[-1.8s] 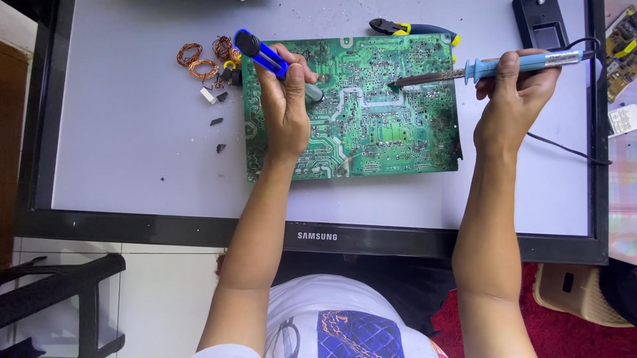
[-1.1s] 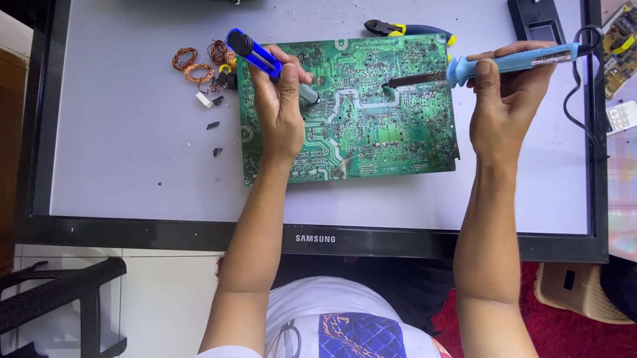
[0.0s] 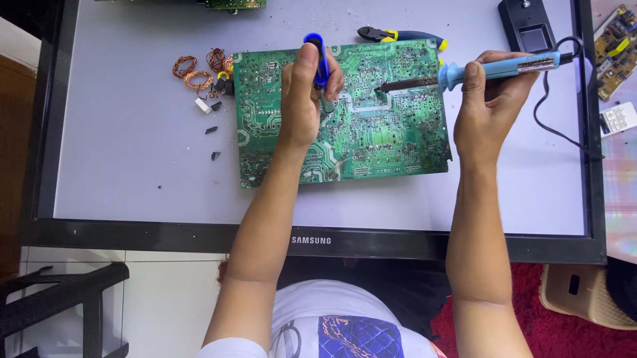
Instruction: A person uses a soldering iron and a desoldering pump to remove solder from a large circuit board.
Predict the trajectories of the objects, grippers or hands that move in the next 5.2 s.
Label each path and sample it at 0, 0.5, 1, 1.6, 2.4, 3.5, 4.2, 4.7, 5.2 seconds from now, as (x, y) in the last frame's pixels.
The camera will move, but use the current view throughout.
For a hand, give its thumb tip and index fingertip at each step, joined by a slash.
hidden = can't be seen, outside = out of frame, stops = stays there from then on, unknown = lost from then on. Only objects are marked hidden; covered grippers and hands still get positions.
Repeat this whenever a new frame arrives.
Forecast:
light blue soldering iron: (459, 76) (457, 73) (468, 78) (452, 88) (463, 84) (431, 99) (455, 86) stops
blue and grey desoldering pump: (320, 77) (336, 64) (323, 65) (317, 62) (314, 50) (305, 57) (302, 58) (297, 59) (296, 60)
left hand: (311, 57)/(332, 87) (340, 61)/(363, 60) (322, 61)/(345, 69) (326, 61)/(339, 53) (329, 47)/(319, 29) (323, 55)/(312, 40) (321, 55)/(309, 41) (315, 55)/(303, 45) (312, 56)/(303, 45)
right hand: (475, 62)/(500, 57) (471, 61)/(496, 53) (490, 62)/(497, 72) (471, 74)/(497, 77) (488, 71)/(517, 65) (439, 98)/(459, 92) (477, 74)/(492, 75) (483, 71)/(496, 74) (488, 69)/(497, 76)

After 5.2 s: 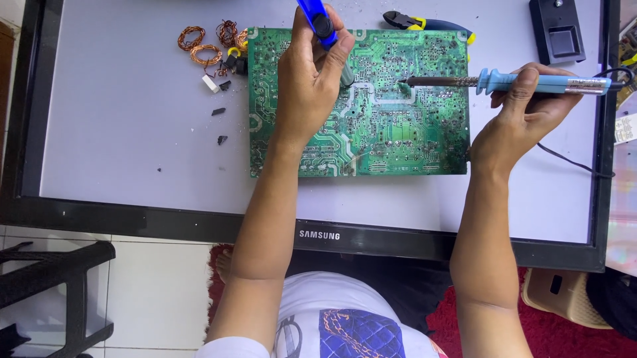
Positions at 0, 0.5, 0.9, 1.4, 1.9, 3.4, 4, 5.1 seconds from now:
blue and grey desoldering pump: (329, 41) (328, 41) (326, 39) (368, 31) (398, 27) (315, 56) (317, 79) (306, 59)
left hand: (349, 39)/(339, 25) (347, 38)/(337, 25) (344, 36)/(335, 26) (389, 30)/(382, 16) (417, 31)/(411, 14) (335, 51)/(332, 44) (291, 54)/(325, 89) (325, 53)/(318, 28)
right hand: (533, 69)/(539, 77) (527, 67)/(538, 77) (510, 73)/(533, 71) (521, 72)/(542, 74) (525, 73)/(536, 81) (531, 64)/(535, 70) stops

